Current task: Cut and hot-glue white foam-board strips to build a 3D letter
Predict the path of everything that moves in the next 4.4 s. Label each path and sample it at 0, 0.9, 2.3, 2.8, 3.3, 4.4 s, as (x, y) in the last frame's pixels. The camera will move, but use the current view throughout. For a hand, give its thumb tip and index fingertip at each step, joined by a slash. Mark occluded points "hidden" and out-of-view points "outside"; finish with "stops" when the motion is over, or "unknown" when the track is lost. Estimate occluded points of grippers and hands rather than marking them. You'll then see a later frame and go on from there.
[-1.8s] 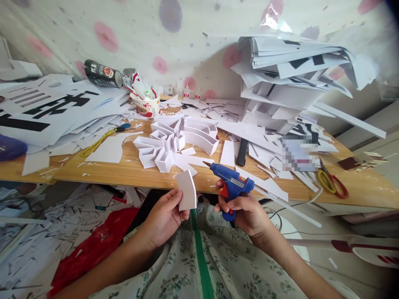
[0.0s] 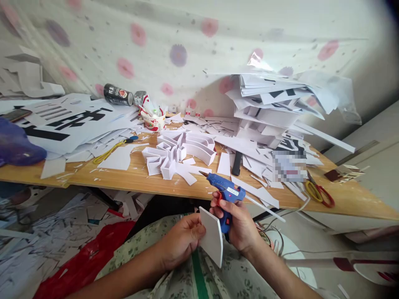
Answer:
blue hot glue gun: (226, 191) (234, 211) (230, 213) (230, 214) (229, 217) (227, 223)
short curved white foam-board strip: (212, 236) (194, 209) (189, 205) (189, 204) (187, 200) (183, 195)
left hand: (205, 226)/(212, 227) (192, 205)/(195, 210) (187, 203)/(191, 206) (188, 202)/(191, 204) (186, 200)/(188, 203) (183, 196)/(183, 201)
right hand: (221, 202)/(218, 196) (218, 214)/(229, 221) (214, 216)/(222, 222) (215, 216)/(223, 222) (217, 214)/(225, 224) (215, 227)/(223, 231)

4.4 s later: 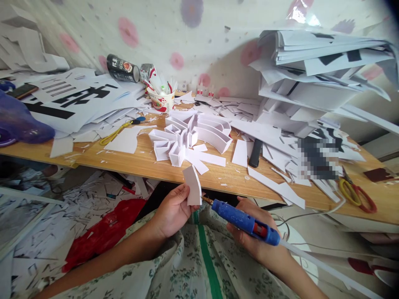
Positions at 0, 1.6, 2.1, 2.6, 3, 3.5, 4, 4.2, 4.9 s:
blue hot glue gun: (244, 222) outside outside hidden hidden hidden hidden hidden hidden
short curved white foam-board strip: (193, 185) hidden hidden (200, 156) (202, 148) (195, 157) stops
right hand: (229, 224)/(239, 231) (369, 203)/(347, 201) outside (301, 164)/(296, 156) (214, 152)/(209, 142) (205, 164)/(199, 153) (204, 164)/(196, 154) stops

